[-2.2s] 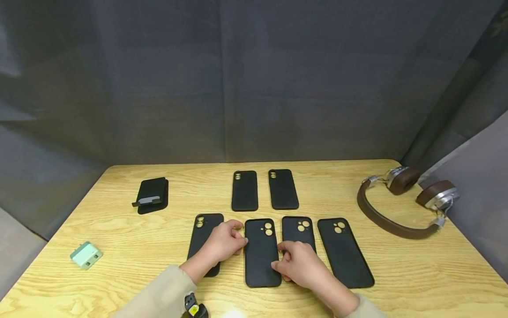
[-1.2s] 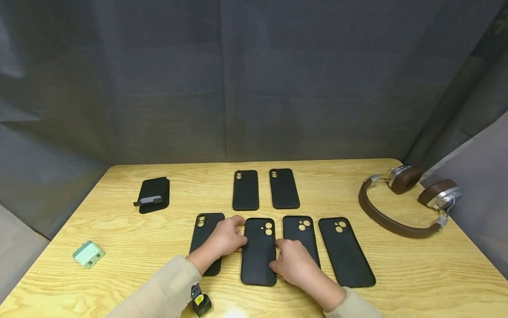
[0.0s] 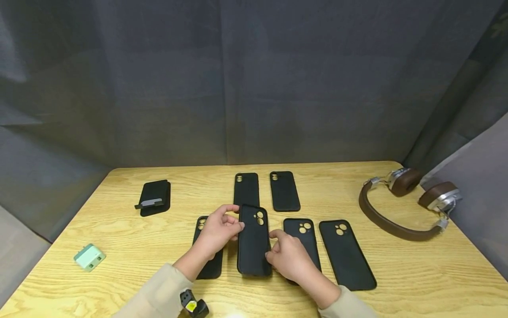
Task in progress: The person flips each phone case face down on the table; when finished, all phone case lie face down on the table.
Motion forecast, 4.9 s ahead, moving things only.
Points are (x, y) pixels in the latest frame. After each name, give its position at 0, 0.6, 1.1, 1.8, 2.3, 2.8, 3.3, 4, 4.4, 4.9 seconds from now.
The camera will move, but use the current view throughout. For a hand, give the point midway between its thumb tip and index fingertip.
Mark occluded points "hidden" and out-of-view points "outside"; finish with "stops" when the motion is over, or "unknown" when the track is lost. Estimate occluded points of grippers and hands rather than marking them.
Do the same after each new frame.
black phone case with two camera holes: (254, 241) (249, 238) (248, 244) (251, 245) (253, 245) (252, 246) (255, 238) (254, 231) (252, 230) (253, 236)
left hand: (250, 214) (252, 212) (253, 216) (257, 216) (258, 214) (259, 216) (252, 220) (256, 224) (248, 223) (246, 227)
right hand: (275, 242) (263, 244) (262, 250) (262, 241) (258, 246) (257, 253) (260, 246) (263, 243) (271, 244) (274, 244)

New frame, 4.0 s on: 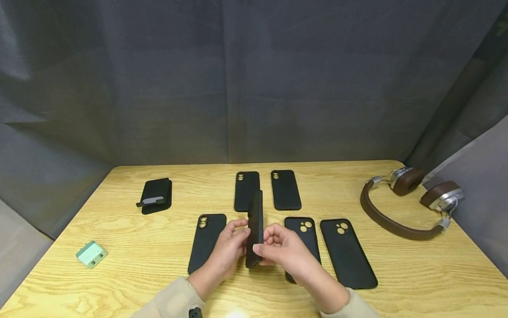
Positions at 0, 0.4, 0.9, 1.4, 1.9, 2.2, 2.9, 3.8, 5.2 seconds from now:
black phone case with two camera holes: (255, 230) (253, 228) (254, 235) (254, 241) (254, 244) stops
left hand: (257, 223) (249, 221) (247, 225) (249, 234) (251, 241) (251, 246) (251, 248) (277, 232) (293, 225)
right hand: (264, 242) (271, 243) (275, 243) (276, 248) (274, 250) (272, 252) (270, 253) (300, 241) (322, 256)

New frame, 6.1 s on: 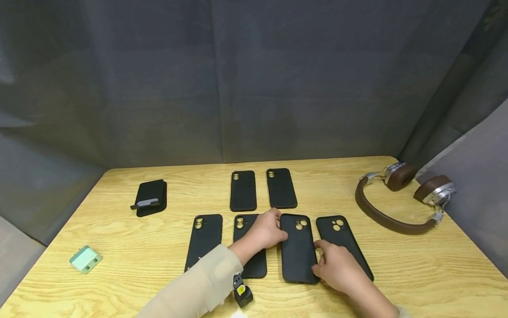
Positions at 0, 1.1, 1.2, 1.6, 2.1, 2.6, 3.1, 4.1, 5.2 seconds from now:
black phone case with three camera holes: (299, 248) (290, 244) (289, 244) (285, 245) (286, 245) (290, 243) (292, 244) (294, 237) (296, 224)
left hand: (289, 223) (284, 214) (284, 214) (284, 215) (286, 214) (292, 212) (294, 212) (289, 218) (287, 222)
right hand: (320, 254) (305, 252) (303, 252) (298, 253) (295, 250) (301, 249) (300, 245) (300, 240) (314, 234)

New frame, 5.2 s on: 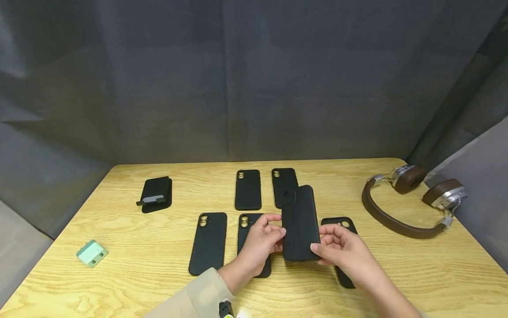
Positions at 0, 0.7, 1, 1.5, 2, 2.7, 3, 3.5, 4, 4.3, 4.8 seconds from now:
black phone case with three camera holes: (301, 224) (301, 235) (300, 239) (298, 244) stops
left hand: (292, 222) (292, 232) (293, 236) (292, 241) (292, 245) (291, 247) (293, 242) (317, 241) (329, 237) (332, 236) (334, 236)
right hand: (319, 235) (321, 242) (319, 246) (317, 251) (315, 253) (314, 254) (315, 250) (333, 241) (357, 241) (364, 242) (369, 248)

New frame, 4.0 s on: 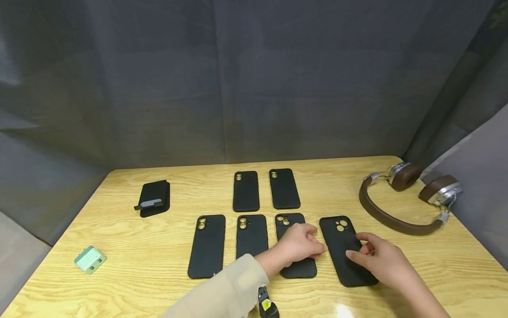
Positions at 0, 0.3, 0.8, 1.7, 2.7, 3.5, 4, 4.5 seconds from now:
black phone case with diagonal camera holes: (348, 251) (348, 251) (348, 251) (345, 246) (331, 240) (336, 239) stops
left hand: (327, 236) (330, 235) (332, 235) (334, 229) (329, 218) (337, 217) stops
right hand: (355, 240) (362, 240) (367, 246) (366, 245) (343, 245) (350, 232) (341, 237) (343, 243)

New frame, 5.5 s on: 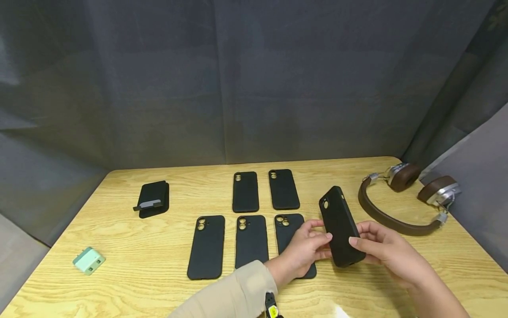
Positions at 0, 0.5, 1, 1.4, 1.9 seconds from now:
black phone case with diagonal camera holes: (342, 227) (346, 229) (344, 233) (343, 239) (341, 240)
left hand: (335, 226) (333, 228) (332, 228) (331, 233) (330, 236)
right hand: (355, 234) (365, 231) (362, 233) (359, 238) (355, 240)

